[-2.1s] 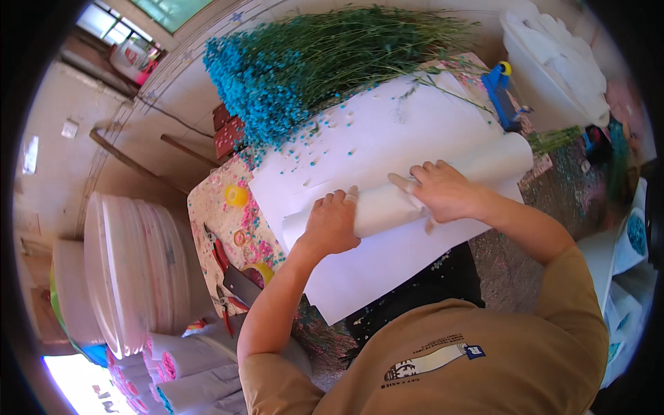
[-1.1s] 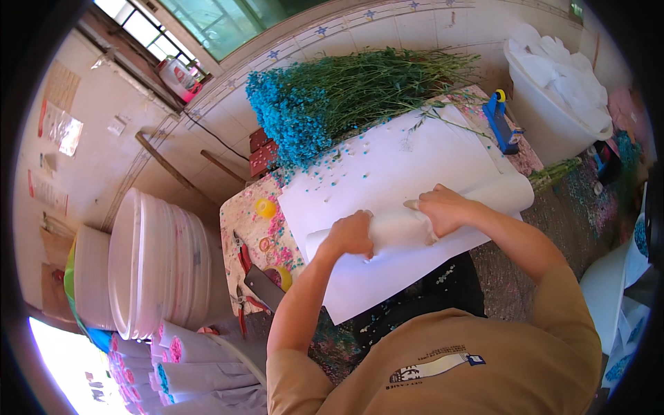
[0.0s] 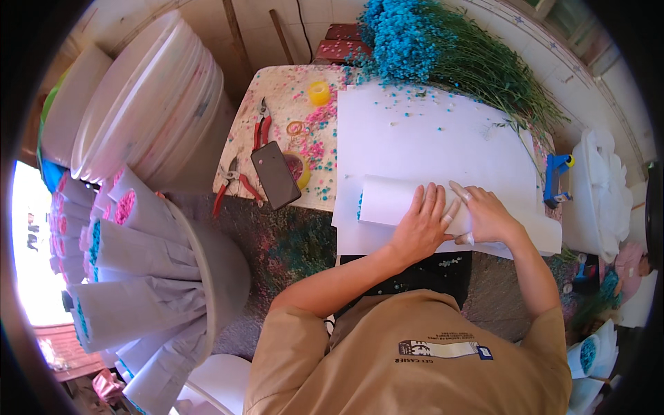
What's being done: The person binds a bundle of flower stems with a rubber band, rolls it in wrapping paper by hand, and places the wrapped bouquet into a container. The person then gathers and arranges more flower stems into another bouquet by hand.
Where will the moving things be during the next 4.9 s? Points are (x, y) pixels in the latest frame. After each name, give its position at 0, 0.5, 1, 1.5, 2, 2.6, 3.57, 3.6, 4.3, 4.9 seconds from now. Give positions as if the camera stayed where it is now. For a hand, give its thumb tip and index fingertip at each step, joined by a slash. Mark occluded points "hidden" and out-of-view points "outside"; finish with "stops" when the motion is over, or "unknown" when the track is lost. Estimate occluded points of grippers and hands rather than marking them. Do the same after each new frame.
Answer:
blue bouquet in white wrapping paper: (451, 213) (451, 211) (450, 210) (456, 218) (454, 218) (455, 217) (448, 212) (447, 213) (467, 211) (477, 213)
left hand: (451, 237)/(457, 197) (454, 238)/(459, 199) (453, 237)/(456, 198) (451, 240)/(453, 199) (449, 240)/(450, 200) (453, 242)/(454, 203) (456, 234)/(457, 193) (456, 233)/(457, 192) (427, 247)/(447, 203) (415, 246)/(439, 200)
right hand: (464, 245)/(456, 186) (467, 246)/(459, 184) (466, 245)/(457, 185) (486, 278)/(493, 252) (515, 257)/(521, 228) (515, 254)/(525, 233) (467, 243)/(457, 184) (466, 243)/(456, 184) (487, 215)/(485, 173) (563, 173)/(561, 179)

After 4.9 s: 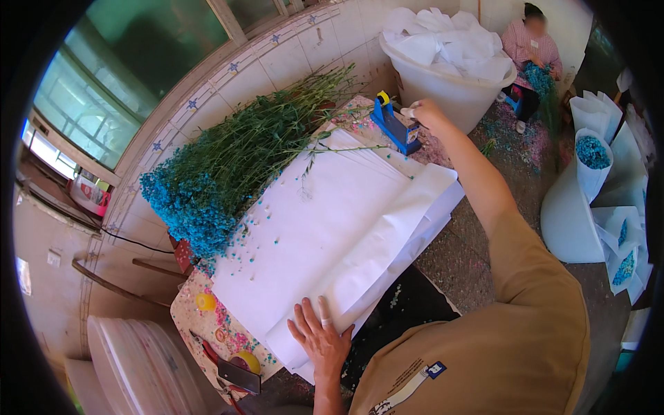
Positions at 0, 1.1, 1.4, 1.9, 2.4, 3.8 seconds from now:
blue bouquet in white wrapping paper: (365, 259) (359, 281) (363, 270) (378, 254) (372, 254) (357, 260)
left hand: (352, 329)/(322, 299) (360, 315)/(320, 295) (327, 302)/(312, 295) (326, 302)/(313, 292) (311, 331)/(292, 319) (281, 350)/(276, 349)
right hand: (402, 110)/(408, 115) (363, 303)/(383, 294) (404, 286)/(414, 278) (425, 108)/(424, 110) (433, 143)/(443, 142) (307, 310)/(294, 283)

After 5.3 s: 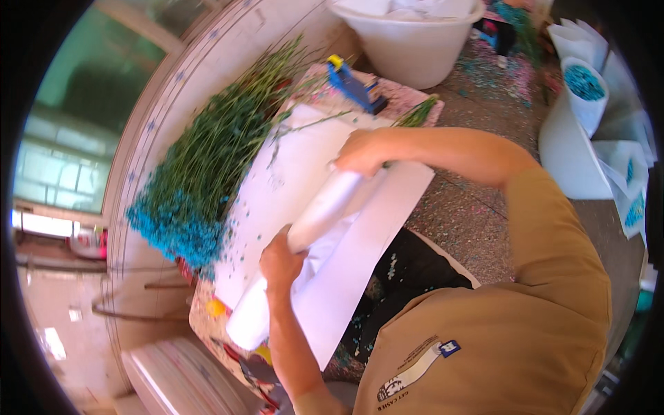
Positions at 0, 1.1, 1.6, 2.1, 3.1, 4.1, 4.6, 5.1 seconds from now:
blue bouquet in white wrapping paper: (322, 213) (325, 242) (308, 246) (302, 243) (313, 199) (322, 192) (319, 220) (326, 222)
left hand: (306, 251)/(290, 226) (350, 233)/(327, 206) (342, 226)/(330, 193) (321, 220)/(343, 193) (375, 157)/(373, 132) (384, 152)/(388, 127) (390, 156)/(376, 140) (423, 196)/(411, 152)
right hand: (372, 175)/(355, 170) (365, 195)/(354, 182) (367, 187)/(337, 176) (368, 189)/(328, 174) (359, 80)/(369, 83) (391, 123)/(390, 123) (384, 122)/(388, 108) (458, 181)/(435, 168)

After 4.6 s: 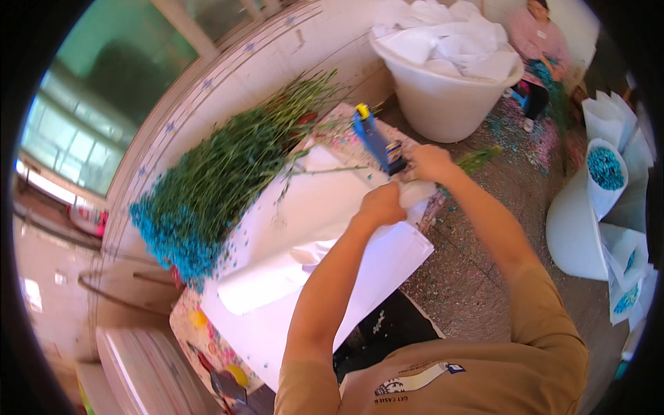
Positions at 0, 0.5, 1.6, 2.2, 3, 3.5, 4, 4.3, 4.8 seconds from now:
blue bouquet in white wrapping paper: (322, 254) (327, 259) (405, 312) (386, 286) (387, 188) outside outside outside outside
left hand: (406, 216)/(397, 196) (426, 269)/(427, 227) (414, 366)/(403, 341) (410, 362)/(382, 329) outside/(214, 398) outside outside outside outside
right hand: (410, 179)/(417, 164) (464, 259)/(446, 240) (412, 368)/(406, 305) (407, 361)/(378, 318) (370, 183)/(360, 108) unknown

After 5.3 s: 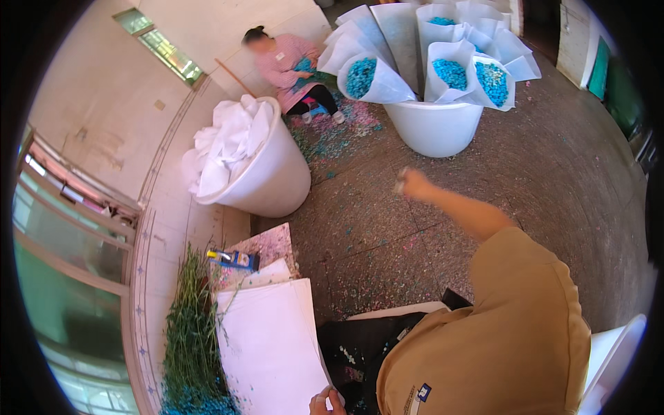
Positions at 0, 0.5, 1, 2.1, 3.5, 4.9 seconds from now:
bunch of blue and white flowers: (449, 78) (452, 67) (299, 10) (290, 382) (295, 376) (281, 397)
translucent white bouquet sleeve: (446, 91) (450, 80) (261, 10) (280, 391) (296, 354) (160, 268)
left hand: (335, 392)/(331, 390) (349, 385)/(339, 378) (332, 343)/(305, 325) (314, 366)/(329, 368) (264, 394)/(252, 399) outside
right hand: (397, 188)/(399, 181) (433, 71)/(440, 75) (131, 209)/(126, 184) (397, 293)/(386, 284) (282, 294)/(285, 282) (246, 355)/(239, 348)

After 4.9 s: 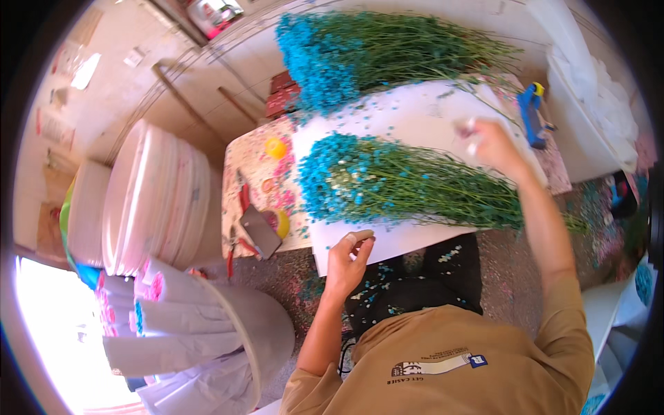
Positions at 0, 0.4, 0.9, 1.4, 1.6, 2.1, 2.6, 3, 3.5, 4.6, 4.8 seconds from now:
bunch of blue and white flowers: (410, 185) (407, 193) (397, 193) (431, 201) (430, 200) (435, 203) (436, 199) (432, 196) (427, 193) (432, 196) (424, 196)
small sprig of white flowers: hidden hidden (382, 283) (407, 282) hidden hidden hidden hidden hidden hidden hidden
left hand: (377, 246)/(378, 237) (373, 192)/(367, 203) (384, 286)/(378, 294) (391, 281)/(390, 291) (368, 261)/(365, 247) (429, 253)/(426, 243) (424, 223)/(423, 228) (379, 225)/(373, 216) (397, 230)/(399, 216) (390, 210)/(391, 202) (397, 183)/(395, 182)
right hand: (467, 141)/(469, 128) (432, 184)/(425, 155) (413, 202)/(415, 165) (435, 232)/(430, 224) (446, 232)/(440, 224) (459, 241)/(455, 234) (454, 227)/(455, 218) (449, 229)/(454, 222) (429, 169)/(412, 155) (425, 165)/(415, 155) (422, 164)/(412, 154)

